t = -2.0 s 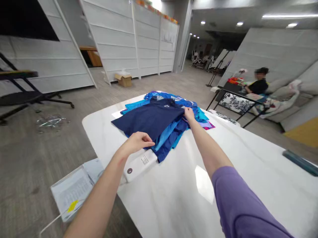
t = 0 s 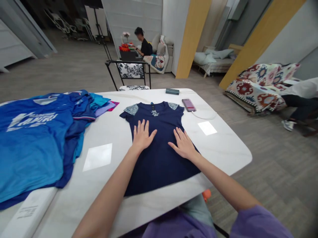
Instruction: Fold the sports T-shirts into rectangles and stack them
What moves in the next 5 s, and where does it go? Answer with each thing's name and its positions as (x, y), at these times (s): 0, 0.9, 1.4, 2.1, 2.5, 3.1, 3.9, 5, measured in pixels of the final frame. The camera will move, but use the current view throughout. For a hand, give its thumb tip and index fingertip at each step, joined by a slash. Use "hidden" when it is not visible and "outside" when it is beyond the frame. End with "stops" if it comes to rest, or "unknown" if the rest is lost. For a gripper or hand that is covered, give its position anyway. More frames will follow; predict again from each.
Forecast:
navy T-shirt with grey shoulders: (157, 147) (154, 156) (154, 152) (171, 142) (168, 147) (167, 151) (161, 148) (160, 152)
left hand: (155, 130)/(147, 122) (130, 188)/(127, 191) (134, 189)/(134, 193) (177, 171)/(176, 159) (172, 183)/(168, 162) (212, 192)/(206, 180) (187, 188)/(192, 185) (164, 204)/(161, 180)
right hand: (168, 142)/(173, 129) (119, 119)/(124, 114) (123, 113)/(124, 112) (158, 107)/(157, 102) (147, 119)/(149, 111) (179, 113)/(180, 111) (163, 105)/(162, 101) (163, 147)/(159, 140)

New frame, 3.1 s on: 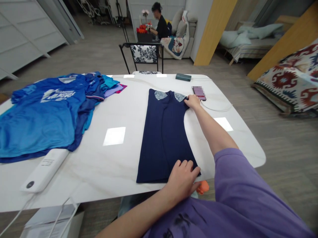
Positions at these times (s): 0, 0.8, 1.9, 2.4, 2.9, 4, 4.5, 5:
navy T-shirt with grey shoulders: (165, 138) (159, 134) (156, 136) (158, 141) (157, 166) (160, 128) (168, 129) (223, 131)
left hand: (202, 185)/(198, 172) (174, 174)/(179, 173) (150, 183)/(151, 162) (142, 193)/(152, 184) outside (161, 143)/(158, 131) (180, 154)/(180, 154) (249, 170)/(244, 162)
right hand: (185, 100)/(187, 99) (168, 90)/(168, 86) (157, 132)/(155, 125) (176, 187)/(163, 181) outside/(176, 231) (167, 119)/(173, 112) (177, 119)/(178, 115) (235, 123)/(238, 118)

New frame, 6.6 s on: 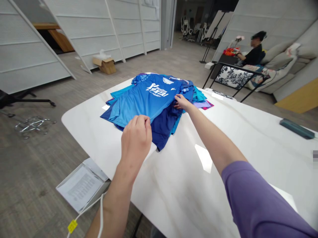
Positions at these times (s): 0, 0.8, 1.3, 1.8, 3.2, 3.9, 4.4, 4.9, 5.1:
blue gradient Yantai marathon T-shirt: (144, 100) (182, 141) (245, 191) (249, 193) (249, 193) (249, 193) (227, 182) (226, 178) (238, 184)
left hand: (148, 122)/(151, 123) (232, 213)/(232, 217) outside (224, 230)/(218, 196) (239, 142)/(230, 127) (198, 216)/(189, 200) (195, 215)/(189, 210) (202, 226)/(201, 225) outside
right hand: (175, 96)/(175, 96) (224, 112)/(226, 106) (305, 169)/outside (291, 235)/(294, 206) (284, 162)/(289, 150) outside/(278, 207) (195, 116)/(199, 114) (198, 109)/(198, 110) (220, 101)/(220, 104)

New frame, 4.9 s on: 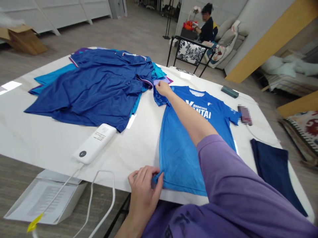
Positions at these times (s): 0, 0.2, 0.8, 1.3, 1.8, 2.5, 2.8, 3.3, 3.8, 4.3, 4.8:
blue gradient Yantai marathon T-shirt: (185, 139) (192, 139) (204, 145) (205, 146) (207, 148) (199, 148) (198, 145) (198, 144) (199, 144) (197, 143) (194, 143)
left hand: (160, 174)/(160, 174) (172, 177)/(175, 176) (215, 186)/(218, 175) (204, 186)/(207, 167) (202, 190)/(206, 171) (196, 186)/(205, 166) (199, 188)/(203, 163) (196, 189)/(200, 164) (197, 192)/(201, 164) (251, 213)/(248, 201) (254, 213)/(244, 200)
right hand: (157, 85)/(157, 86) (173, 73)/(174, 77) (216, 101)/(217, 101) (206, 112)/(206, 106) (211, 121)/(209, 118) (191, 90)/(191, 91) (190, 88)/(190, 89) (187, 88)/(187, 89) (190, 91)/(189, 91) (235, 112)/(237, 110) (237, 109)/(241, 108)

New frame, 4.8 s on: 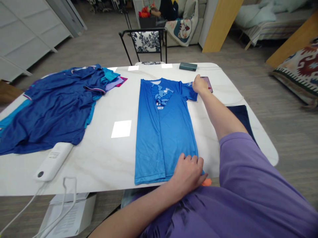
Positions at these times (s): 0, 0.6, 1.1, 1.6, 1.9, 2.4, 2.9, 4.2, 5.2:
blue gradient Yantai marathon T-shirt: (165, 129) (154, 127) (151, 131) (155, 130) stops
left hand: (207, 174)/(199, 166) (158, 168)/(162, 168) (148, 174)/(152, 166) (153, 170)/(159, 155) (152, 171)/(161, 153) (154, 174)/(162, 153) (158, 178)/(159, 155) (155, 98)/(148, 89) (148, 181)/(151, 160)
right hand: (192, 82)/(196, 79) (171, 63)/(172, 63) (145, 83)/(148, 82) (166, 85)/(165, 82) (163, 79)/(164, 78) (163, 80)/(162, 77) (145, 99)/(146, 99) (161, 92)/(164, 81) (172, 192)/(165, 171)

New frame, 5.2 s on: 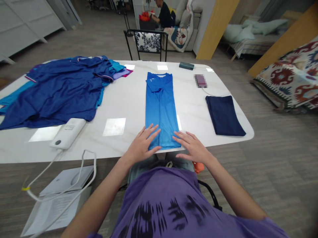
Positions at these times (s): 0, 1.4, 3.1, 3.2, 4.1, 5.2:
blue gradient Yantai marathon T-shirt: (161, 110) (162, 110) (270, 89) (242, 110) (225, 119) hidden
royal blue polo shirt with striped cuffs: (62, 91) (62, 91) (62, 91) (62, 91) (62, 91) (49, 86)
left hand: (159, 147)/(161, 131) (157, 92)/(153, 84) (240, 49)/(237, 41) (225, 84)/(220, 76) (145, 104)/(142, 99) (64, 96)/(70, 96)
right hand: (177, 156)/(172, 138) (169, 93)/(170, 86) (311, 50)/(294, 57) (260, 83)/(260, 84) (215, 104)/(216, 96) unknown

